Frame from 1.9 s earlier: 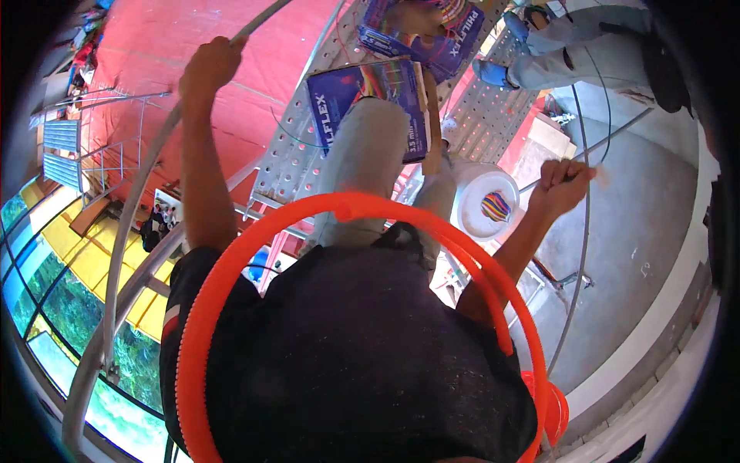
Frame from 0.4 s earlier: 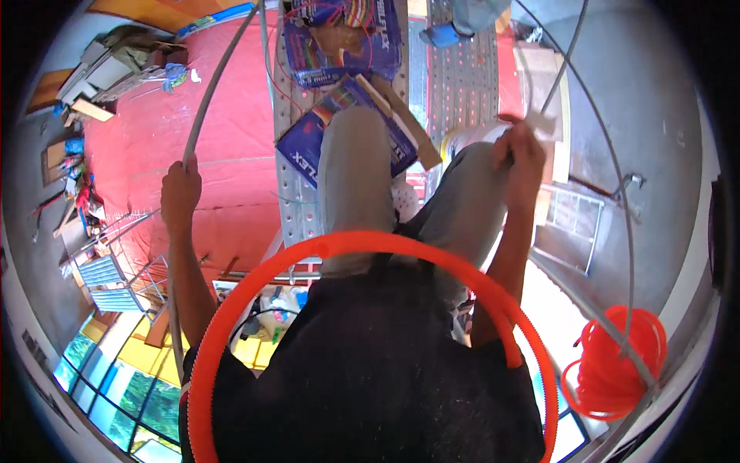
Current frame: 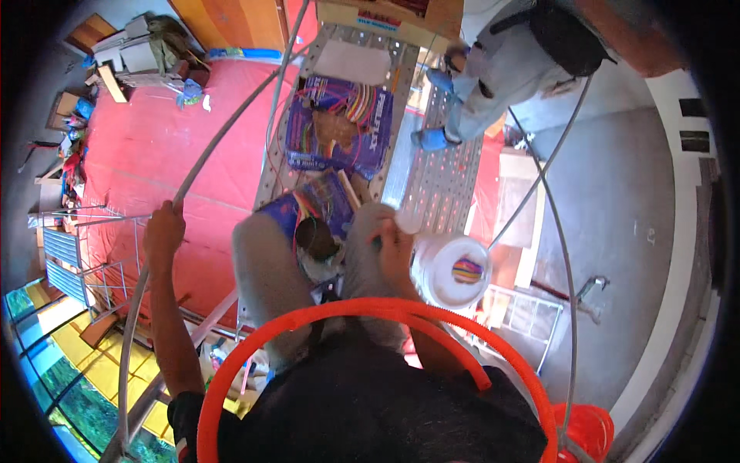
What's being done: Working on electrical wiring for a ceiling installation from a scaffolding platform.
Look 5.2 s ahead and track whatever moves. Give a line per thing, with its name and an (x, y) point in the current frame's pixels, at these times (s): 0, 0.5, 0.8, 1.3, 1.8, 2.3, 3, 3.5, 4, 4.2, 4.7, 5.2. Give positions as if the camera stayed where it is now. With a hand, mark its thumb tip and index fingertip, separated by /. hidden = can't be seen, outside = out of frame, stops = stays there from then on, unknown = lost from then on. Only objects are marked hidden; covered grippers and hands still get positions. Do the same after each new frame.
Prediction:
small piece of white tape: (408, 220) (347, 202) (355, 199) (372, 212) (423, 264) (423, 269) (371, 252) (379, 256) (384, 270) (389, 272) (383, 273) (377, 272)
left hand: (178, 198)/(169, 209) (183, 199)/(175, 212) (180, 196)/(174, 210) (183, 199)/(174, 214) (221, 151)/(216, 156) (230, 151)/(220, 151) (227, 153)/(212, 148) (230, 149)/(218, 146) (229, 146)/(219, 153) stops
right hand: (387, 218)/(377, 220) (333, 196)/(328, 203) (335, 193)/(327, 202) (354, 202)/(351, 205) (403, 257)/(403, 249) (407, 265)/(402, 259) (357, 247)/(359, 242) (366, 254)/(367, 247) (370, 266)/(371, 260) (374, 268)/(376, 262) (366, 272)/(370, 264) (361, 271)/(364, 263)

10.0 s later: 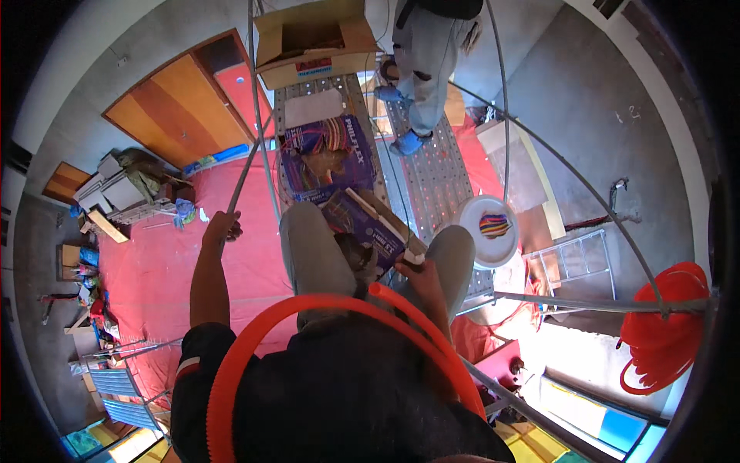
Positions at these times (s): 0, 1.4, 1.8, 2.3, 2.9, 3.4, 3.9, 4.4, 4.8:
green electrical wire: hidden (412, 161) (317, 81) (299, 140) (375, 117) (429, 94) (472, 122) (409, 106) (422, 101)
left hand: (239, 207)/(236, 220) (365, 192)/(369, 198) (207, 141)/(223, 127) (24, 294)/(58, 255) (69, 208)/(87, 199) (135, 173)/(138, 171) (168, 151)/(168, 160) (215, 150)/(214, 155) (322, 163)/(325, 167)
right hand: (398, 263)/(399, 257) (352, 278)/(353, 259) (391, 209)/(421, 193) (416, 203)/(417, 204) (502, 158)/(504, 157) (502, 155)/(511, 151) (526, 178)/(528, 186) (554, 179)/(546, 175) (485, 173)/(472, 156)

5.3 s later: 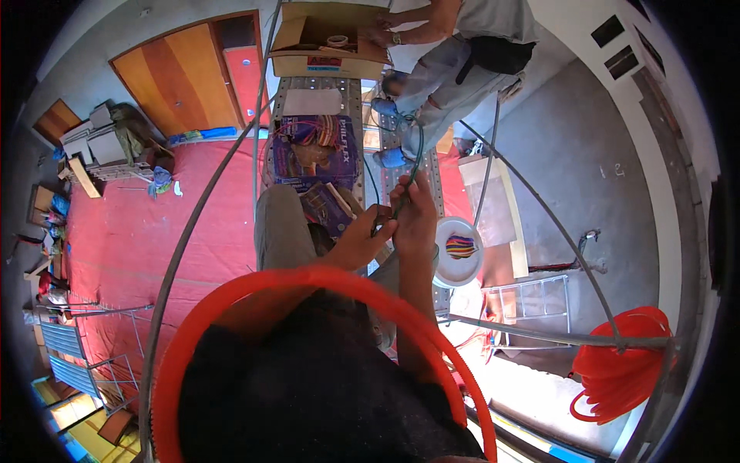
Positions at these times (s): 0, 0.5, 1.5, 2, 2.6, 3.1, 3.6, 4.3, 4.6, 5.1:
green electrical wire: (419, 137) (373, 164) (404, 228) (371, 178) (361, 175) (361, 180) stops
small piece of white tape: hidden hidden (319, 232) (287, 223) (271, 226) stops
left hand: (393, 219)/(392, 209) (377, 229)/(376, 231) (296, 155)/(307, 164) (264, 176)/(273, 183) (252, 196)/(259, 197) (247, 197)/(255, 199) stops
right hand: (417, 183)/(414, 167) (400, 214)/(402, 207) (531, 271)/(527, 274) (437, 247)/(434, 264) (420, 251)/(423, 255) stops

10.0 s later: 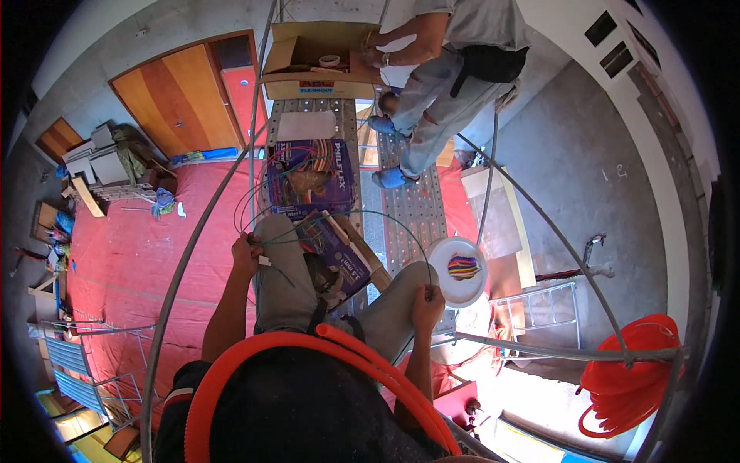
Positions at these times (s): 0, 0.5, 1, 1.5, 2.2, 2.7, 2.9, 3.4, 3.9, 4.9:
green electrical wire: (363, 211) (360, 211) (360, 210) (365, 210) (390, 212) (382, 214) (385, 211) (412, 216) (444, 187) (489, 228)
small piece of white tape: (265, 260) (265, 261) (265, 260) (265, 261) (273, 259) (275, 265) (276, 266) (285, 267) hidden hidden
left hand: (241, 228)/(250, 230) (242, 228)/(250, 230) (242, 227)/(251, 230) (243, 225)/(252, 230) (261, 190)/(269, 199) (256, 195)/(266, 205) (259, 192)/(269, 204) (274, 189)/(283, 209) (221, 153)/(237, 161) (200, 13)/(211, 7)
right hand: (422, 281)/(425, 284) (423, 282)/(425, 285) (423, 281)/(425, 285) (423, 283)/(426, 286) (431, 282)/(429, 286) (431, 281)/(430, 285) (436, 284)/(432, 288) (540, 309)/(529, 309) (576, 355)/(574, 349) (600, 354)/(593, 341)

